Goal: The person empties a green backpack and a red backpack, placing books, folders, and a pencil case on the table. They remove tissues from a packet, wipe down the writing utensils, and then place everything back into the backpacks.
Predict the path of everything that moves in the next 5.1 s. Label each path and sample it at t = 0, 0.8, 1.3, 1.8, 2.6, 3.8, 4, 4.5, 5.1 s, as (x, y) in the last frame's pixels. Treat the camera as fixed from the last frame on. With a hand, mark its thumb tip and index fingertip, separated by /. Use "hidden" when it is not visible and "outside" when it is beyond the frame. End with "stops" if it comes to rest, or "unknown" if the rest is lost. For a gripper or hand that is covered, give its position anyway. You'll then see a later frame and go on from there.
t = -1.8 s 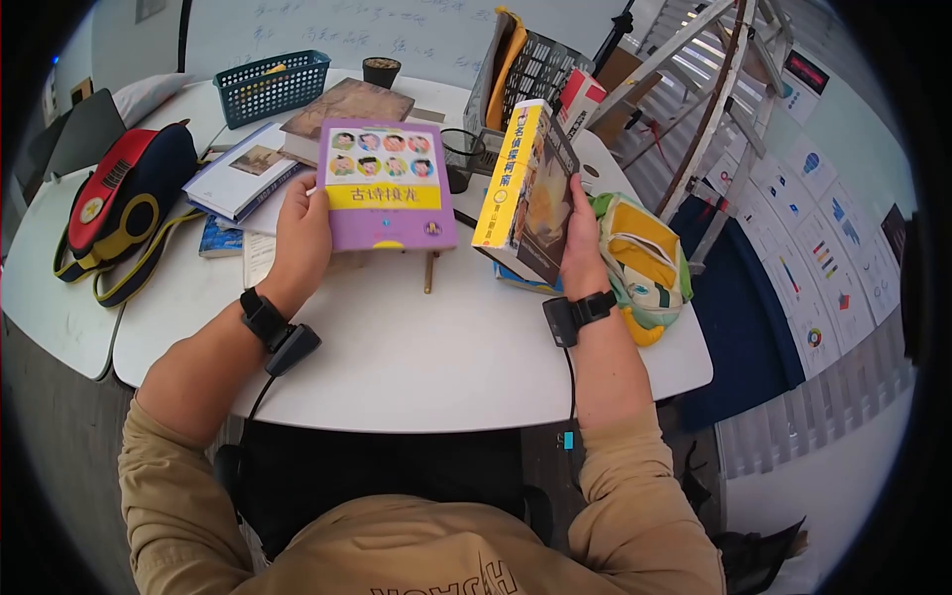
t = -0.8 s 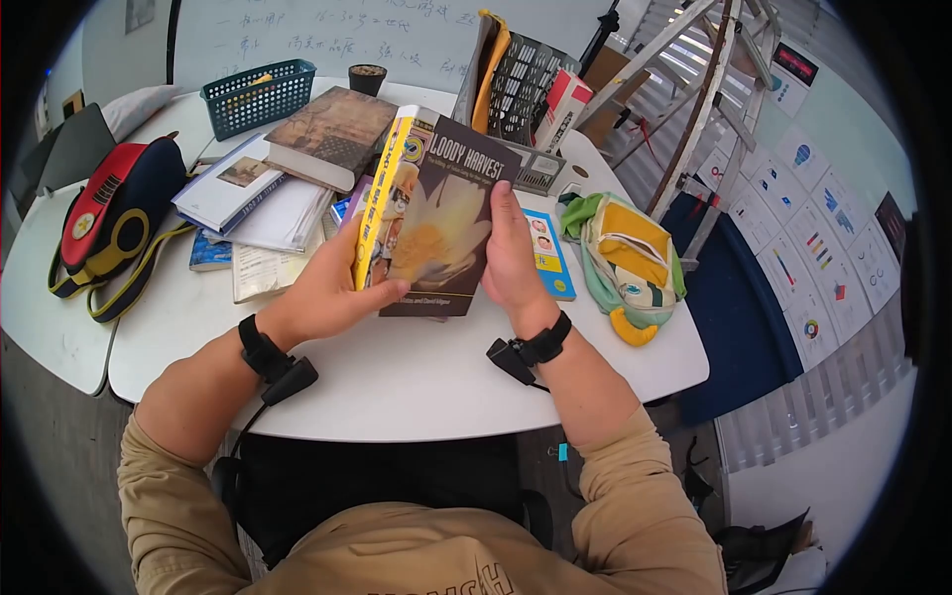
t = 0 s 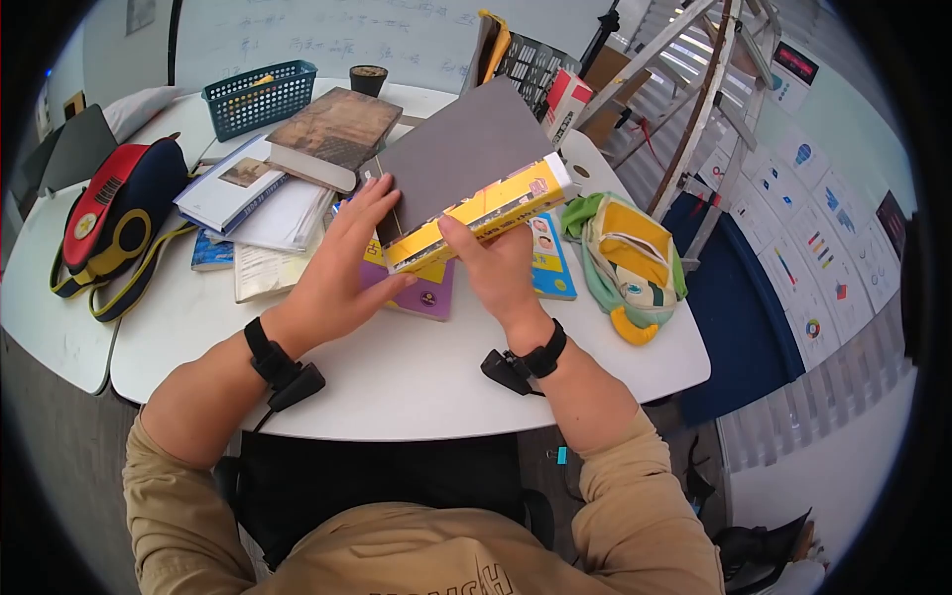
yellow-spined book and dark Bloody Harvest book: (467, 181) (403, 137) (401, 166) (373, 136) (337, 119) (382, 183) (399, 196) (384, 163) (745, 272)
red and white book: (565, 106) (565, 106) (561, 107) (570, 89) (457, 133) (390, 78) (408, 93) (322, 60) (725, 181)
left hand: (400, 281)/(403, 196) (381, 240)/(371, 197) (373, 232)/(358, 205) (361, 228)/(335, 193) (301, 197)/(310, 158) (358, 228)/(317, 142) (372, 240)/(337, 166) (368, 203)/(366, 175) (608, 297)/(624, 272)
right hand: (441, 223)/(458, 209) (472, 188)/(467, 167) (556, 132)/(587, 133) (572, 102)/(591, 110) (440, 152)/(466, 147) (393, 243)/(428, 159) (401, 273)/(429, 177) (450, 229)/(448, 178) (775, 316)/(756, 287)

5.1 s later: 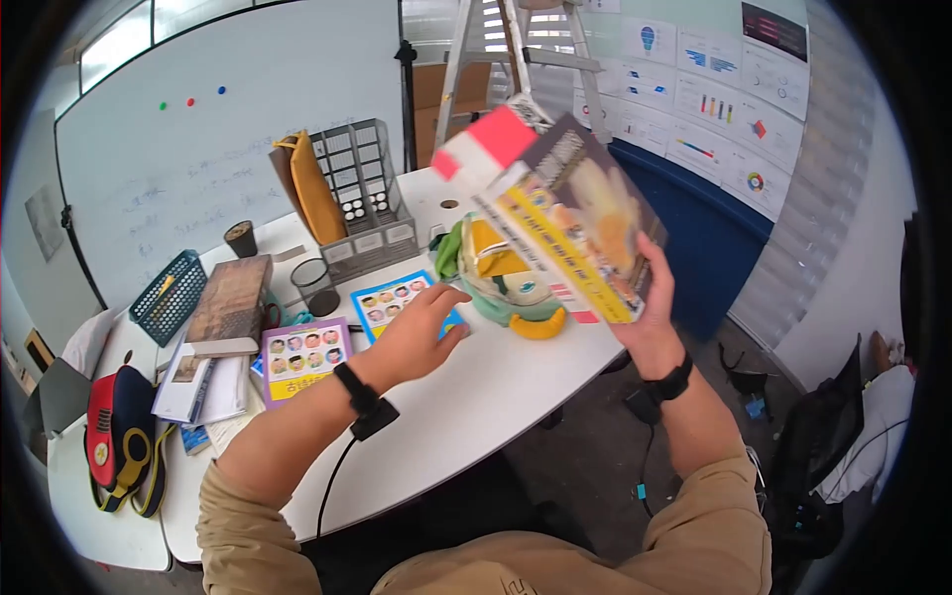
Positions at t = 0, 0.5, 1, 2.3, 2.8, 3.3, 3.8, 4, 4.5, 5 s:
yellow-spined book and dark Bloody Harvest book: (583, 220) (677, 289) (684, 304) (622, 306) (576, 322) (591, 288) hidden hidden hidden hidden
red and white book: (498, 161) (611, 261) (615, 288) (589, 345) (551, 369) (548, 329) (548, 319) (548, 321) hidden hidden
green and yellow backpack: (498, 271) (512, 265) (513, 266) (516, 299) (495, 277) (515, 280) (510, 279) (520, 286) (509, 287) (512, 293)
left hand: (464, 330)/(467, 300) (521, 304)/(513, 299) (527, 315)/(517, 308) (569, 232)/(561, 231) (557, 220)/(542, 222) (595, 277)/(583, 273) (556, 319)/(553, 280) (535, 323)/(541, 287) (561, 320)/(564, 288) (298, 327)/(274, 297)
right hand: (643, 237)/(608, 223) (727, 296)/(704, 289) (735, 308)/(710, 303) (675, 302)/(646, 305) (629, 321)/(599, 337) (573, 274)/(554, 281) (569, 286)/(568, 294) (577, 310)/(587, 317) (566, 341)/(568, 329) (419, 330)/(428, 328)

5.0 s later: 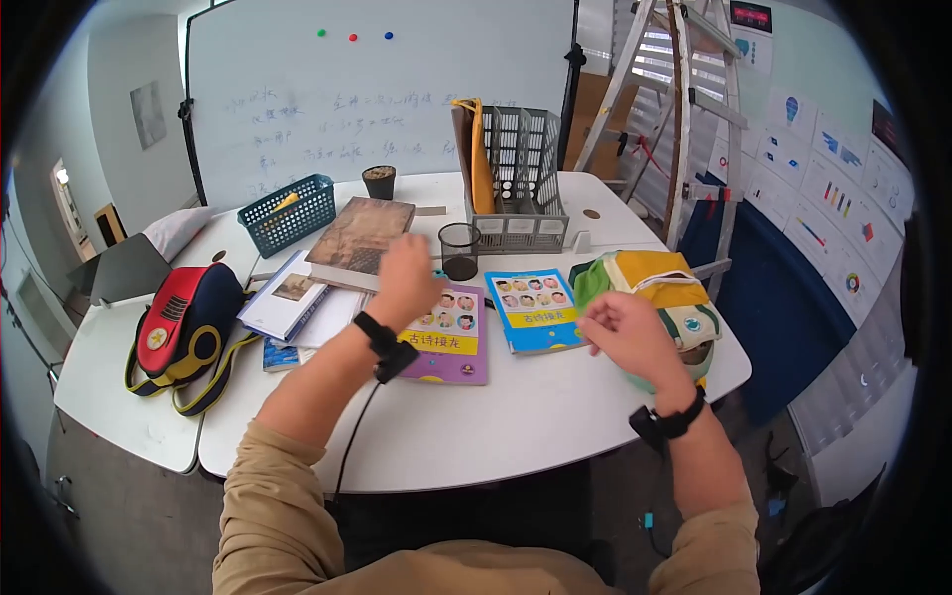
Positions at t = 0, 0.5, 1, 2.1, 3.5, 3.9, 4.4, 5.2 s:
thick brown book: (360, 242) (362, 235) (371, 235) (416, 253) (477, 271) (573, 193) (537, 139) (516, 162)
left hand: (441, 283)/(426, 247) (378, 291)/(362, 246) (359, 276)/(352, 239) (387, 315)/(375, 283) (399, 321)/(447, 338) (355, 296)/(373, 289) (353, 299)/(360, 295) (337, 293)/(327, 283)
right hand: (581, 323)/(586, 325) (474, 290)/(475, 297) (489, 293)/(485, 303) (477, 292)/(462, 274) (493, 309)/(466, 288) (554, 221)/(563, 214) (530, 164)/(562, 154) (522, 184)/(532, 178)

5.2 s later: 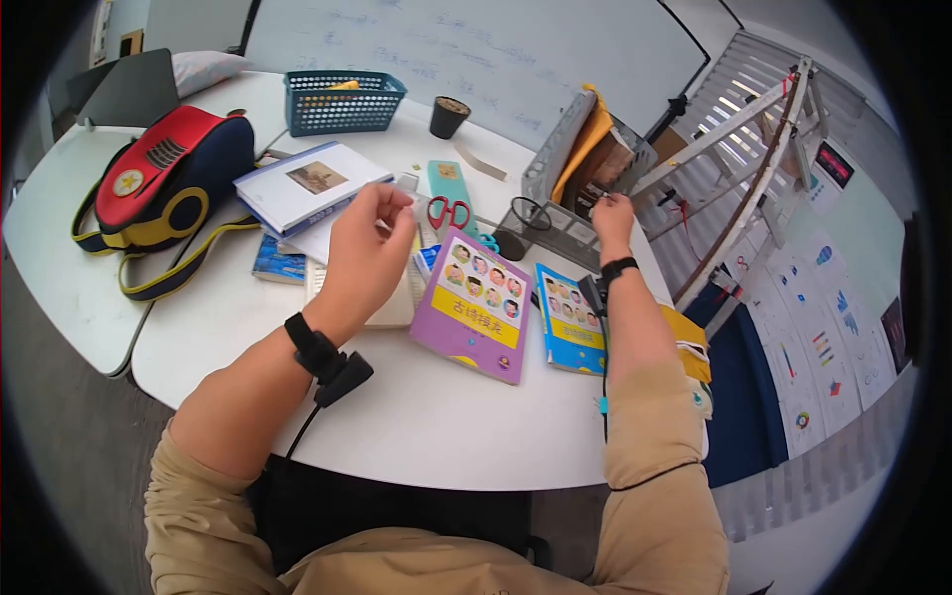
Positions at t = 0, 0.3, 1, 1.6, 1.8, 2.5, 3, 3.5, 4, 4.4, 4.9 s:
blue and white hardcover book: (312, 184) (317, 180) (358, 71) (598, 152) (702, 182) (653, 208) (634, 203) (636, 200) stops
left hand: (412, 221)/(404, 203) (315, 219)/(292, 186) (341, 146)/(337, 144) (445, 252)/(469, 204) (405, 227)/(415, 189) (396, 222)/(409, 196) (390, 222)/(400, 196) unknown
right hand: (602, 196)/(611, 195) (615, 182)/(616, 179) (534, 192)/(528, 183) (591, 184)/(576, 210) (671, 190)/(646, 209) (645, 227)/(658, 228) (640, 230)/(641, 231) (622, 224)/(644, 224) (620, 217)/(632, 213) (608, 220)/(626, 205) (617, 219)/(634, 206)

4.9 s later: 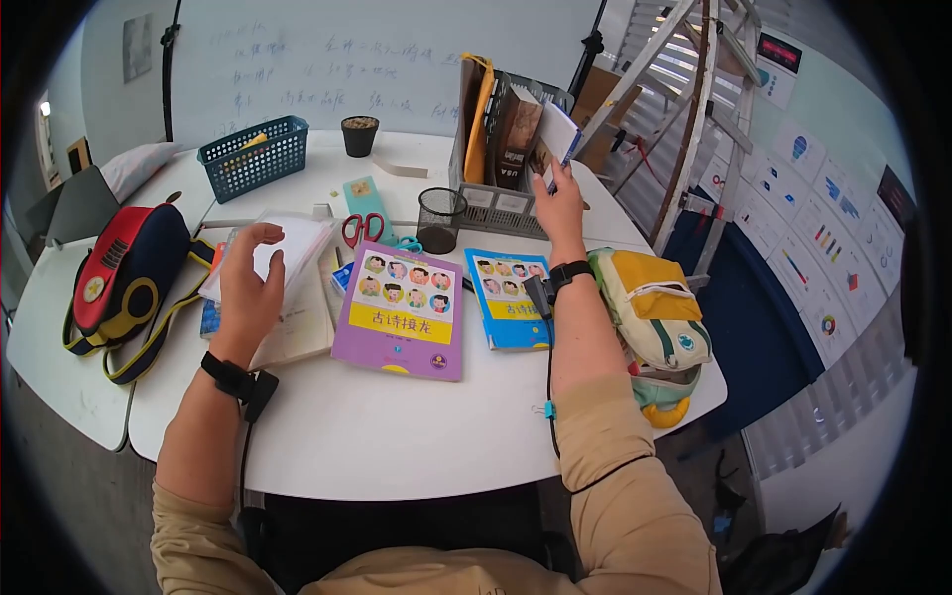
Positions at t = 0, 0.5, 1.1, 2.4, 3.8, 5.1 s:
blue and white hardcover book: (555, 141) (542, 152) stops
translucent document folder: (278, 257) (278, 257) (237, 256) (394, 211) (422, 202) (430, 202)
gray spiral notebook and blue books: (211, 306) (211, 306) (211, 306) (211, 306) (247, 267) (215, 245)
left hand: (274, 257)/(276, 232) (279, 275)/(258, 245) (264, 279)/(259, 269) (312, 267)/(317, 256) (249, 272)/(215, 288) (188, 239)/(191, 245)
right hand: (538, 176)/(554, 156) (534, 195)/(535, 172) (524, 136)/(540, 119) (427, 257)/(415, 254) (462, 247)/(450, 243) (481, 251)/(464, 252)

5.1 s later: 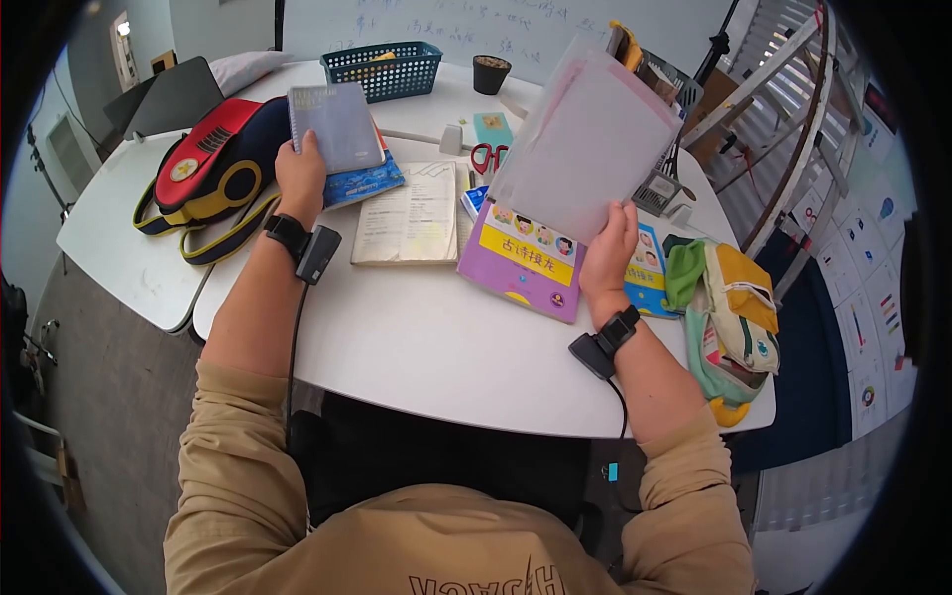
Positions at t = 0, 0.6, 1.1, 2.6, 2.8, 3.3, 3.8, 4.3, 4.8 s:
purple children's book: (524, 256) (524, 256) (524, 256) (524, 256) (524, 256) (523, 246) (537, 225) (525, 157) (522, 168)
translucent document folder: (586, 144) (581, 144) (509, 153) (449, 188) (433, 147) (413, 104) (395, 108) (415, 116) (433, 111)
gray spiral notebook and blue books: (341, 140) (359, 162) (316, 158) stops
left hand: (309, 131)/(308, 140) (347, 138)/(322, 126) (448, 166)/(455, 159) (408, 177)/(379, 146) (387, 132)/(376, 131) (383, 113)/(383, 105) (380, 123)/(371, 108) (435, 144)/(434, 124) (439, 143)/(445, 130)
right hand: (618, 203)/(601, 201) (613, 202)/(597, 196) (551, 209)/(547, 200) (552, 223)/(568, 207) (556, 234)/(586, 215) (534, 254)/(596, 230) (599, 181)/(575, 184) (561, 202)/(559, 181) (581, 190)/(581, 177)

